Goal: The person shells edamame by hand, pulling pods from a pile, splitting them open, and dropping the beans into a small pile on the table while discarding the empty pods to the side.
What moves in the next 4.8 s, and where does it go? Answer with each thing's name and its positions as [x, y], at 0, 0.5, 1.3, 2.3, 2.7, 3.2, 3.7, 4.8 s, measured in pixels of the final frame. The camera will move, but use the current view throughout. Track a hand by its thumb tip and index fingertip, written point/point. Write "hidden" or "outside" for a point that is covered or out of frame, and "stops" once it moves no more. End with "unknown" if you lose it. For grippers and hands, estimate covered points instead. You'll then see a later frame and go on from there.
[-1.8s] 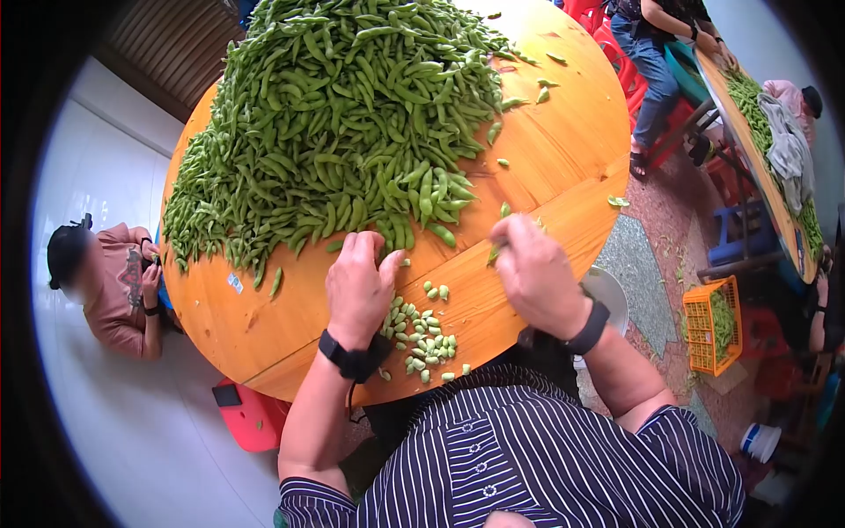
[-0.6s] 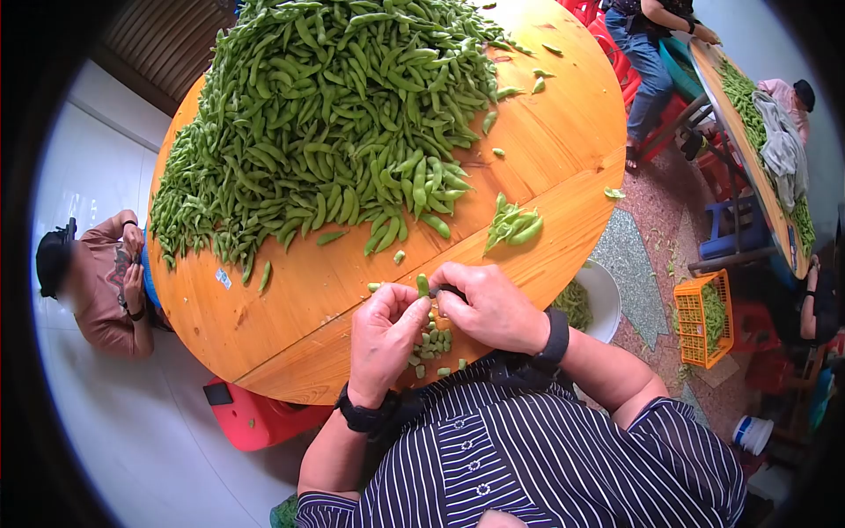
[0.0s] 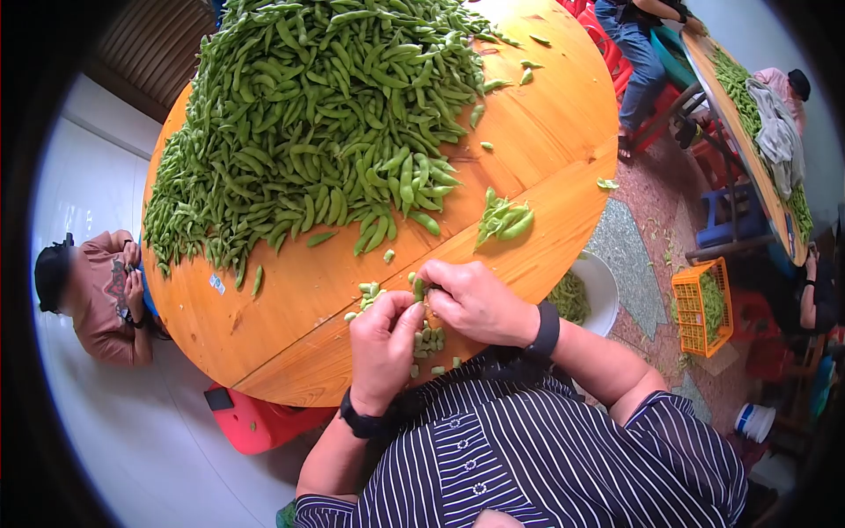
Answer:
green edamame pod: [419, 288] [418, 292] [408, 292] [408, 290] [410, 286] [416, 285] [405, 300] [410, 302]
left hand: [417, 308]/[412, 300] [417, 310]/[408, 300] [406, 297]/[406, 298] [403, 309]/[397, 300] [403, 307]/[397, 297] [393, 307]/[390, 293] [387, 298]/[394, 294] [397, 296]/[408, 294]
right hand: [433, 290]/[426, 282] [431, 295]/[429, 294] [422, 300]/[422, 296] [410, 299]/[418, 307] [412, 295]/[416, 302] [425, 294]/[428, 287] [414, 305]/[411, 300] [417, 304]/[416, 298]

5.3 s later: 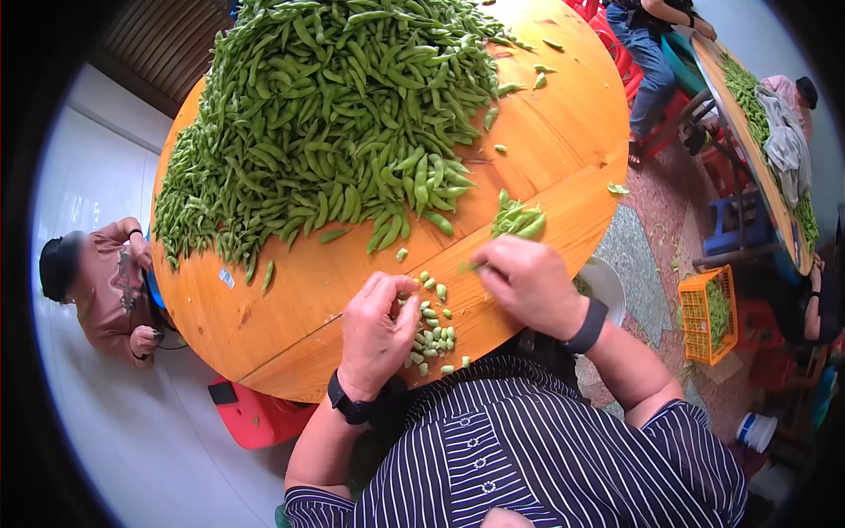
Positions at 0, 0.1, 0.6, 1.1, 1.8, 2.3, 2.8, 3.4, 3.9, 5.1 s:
small dark knife: hidden hidden hidden [459, 270] [446, 282] [446, 283] hidden hidden hidden [539, 215]
green edamame pod: [469, 267] [497, 234] [501, 228] [501, 228] [501, 228] [501, 228] [501, 228] [501, 228] [501, 228] hidden
green edamame pod: [378, 236] [378, 236] [378, 236] [382, 230] [419, 278] [422, 282] [431, 288] [425, 285] [426, 282] [518, 208]
green edamame pod: [391, 234] [391, 234] [391, 234] [391, 234] [391, 234] [391, 234] [391, 234] [391, 234] [391, 234] [373, 231]
left hand: [407, 303]/[411, 293] [398, 280]/[402, 271] [420, 288]/[423, 280] [383, 248]/[376, 246] [418, 292]/[414, 280] [426, 302]/[417, 295] [425, 304]/[422, 297] [416, 292]/[421, 294] [420, 284]/[421, 291] [373, 243]/[364, 236]
right hand: [485, 269]/[482, 260] [517, 239]/[511, 227] [467, 282]/[467, 273] [453, 278]/[444, 268] [440, 288]/[431, 284] [442, 288]/[434, 283] [446, 288]/[439, 290] [444, 287]/[446, 288] [438, 290]/[450, 293] [537, 222]/[538, 212]

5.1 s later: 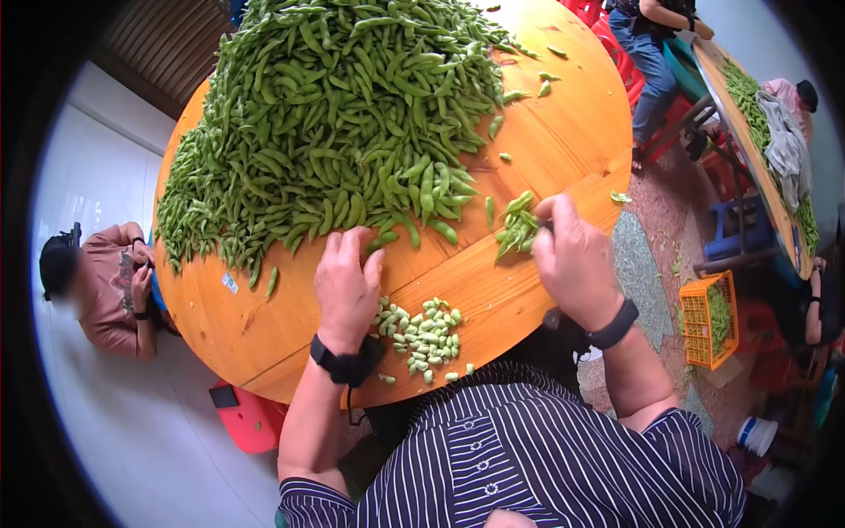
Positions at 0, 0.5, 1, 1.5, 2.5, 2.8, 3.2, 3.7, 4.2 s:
small dark knife: [544, 224] [460, 282] [444, 291] [447, 289] [451, 284] [453, 283] [453, 282] [457, 271] [454, 280]
green edamame pod: [380, 240] [434, 290] [435, 299] [432, 303] [428, 293] [430, 293] [424, 300] [429, 284] [431, 289]
left hand: [378, 251]/[370, 243] [423, 298]/[429, 293] [428, 309]/[427, 306] [424, 308]/[429, 311] [418, 293]/[426, 295] [424, 295]/[426, 297] [412, 288]/[425, 292] [420, 294]/[421, 292] [427, 306]/[420, 297]
right hand: [542, 231]/[543, 221] [455, 285]/[446, 275] [450, 297]/[449, 292] [444, 297]/[439, 295] [440, 296]/[436, 292] [438, 294]/[437, 298] [437, 294]/[433, 290] [444, 281]/[446, 279] [435, 289]/[434, 296]

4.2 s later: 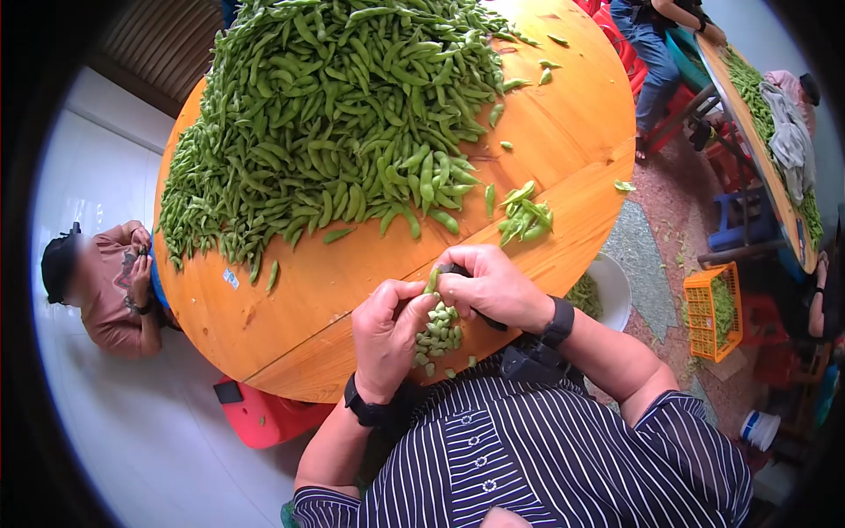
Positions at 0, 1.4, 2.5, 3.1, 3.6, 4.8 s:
small dark knife: [456, 271] [557, 214] [460, 284] [459, 283] hidden [457, 279]
green edamame pod: [432, 280] [535, 224] stops
green edamame pod: hidden [450, 224] [432, 283] [438, 287] [442, 281] [432, 278]
left hand: [428, 297]/[420, 289] [436, 246]/[443, 213] [429, 300]/[425, 291] [426, 299]/[426, 295] [441, 297]/[434, 285] [429, 281]/[439, 274]
right hand: [436, 281]/[435, 287] [555, 225]/[558, 199] [454, 292]/[443, 284] [457, 290]/[443, 279] [458, 286]/[455, 283] [449, 278]/[451, 275]

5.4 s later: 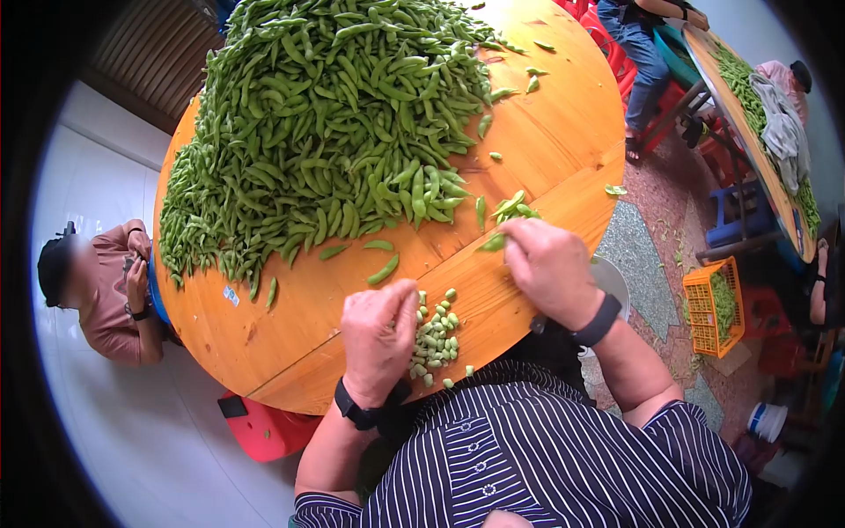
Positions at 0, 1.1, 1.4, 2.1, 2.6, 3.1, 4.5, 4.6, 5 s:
small dark knife: hidden [452, 294] [459, 294] [459, 293] [456, 295] [464, 288] [480, 274] [478, 276] [468, 285]
green edamame pod: [492, 243] [488, 223] stops
green edamame pod: [384, 271] [436, 295] [438, 296] [437, 295] [434, 296] [439, 298] [460, 285] [491, 263] [481, 248]
left hand: [410, 302]/[408, 285] [434, 317]/[426, 305] [433, 318]/[427, 308] [433, 312]/[432, 308] [425, 300]/[428, 296] [426, 304]/[423, 289] [415, 310]/[420, 295] [414, 314]/[416, 292] [375, 263]/[373, 249]
right hand: [513, 245]/[510, 233] [447, 296]/[444, 288] [450, 297]/[447, 291] [451, 300]/[445, 296] [449, 299]/[445, 289] [457, 292]/[454, 281] [477, 276]/[478, 268] [506, 259]/[505, 248] [504, 265]/[499, 251]

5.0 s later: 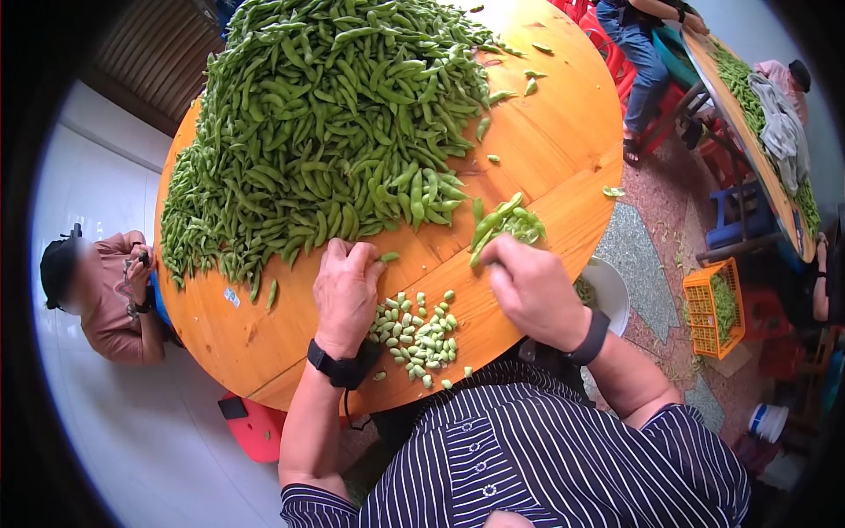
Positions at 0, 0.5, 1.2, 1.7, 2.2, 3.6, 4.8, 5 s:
small dark knife: [465, 286] [453, 297] [451, 304] hidden hidden hidden [444, 290] [445, 291]
green edamame pod: [387, 257] [428, 305] [431, 315] [432, 311] [428, 311] [490, 278] hidden hidden
green edamame pod: [334, 253] [334, 253] [334, 253] [334, 253] [334, 253] hidden [420, 289] [428, 293]
left hand: [374, 264]/[372, 251] [417, 311]/[423, 307] [420, 316]/[427, 320] [427, 317]/[422, 312] [414, 305]/[426, 313] [353, 245]/[340, 232] [422, 308]/[411, 301] [431, 313]/[417, 307]
right hand: [501, 266]/[496, 253] [447, 302]/[439, 295] [446, 308]/[437, 304] [444, 307]/[439, 305] [446, 310]/[437, 311] [515, 261]/[507, 247] [440, 292]/[432, 283] [443, 294]/[434, 286]

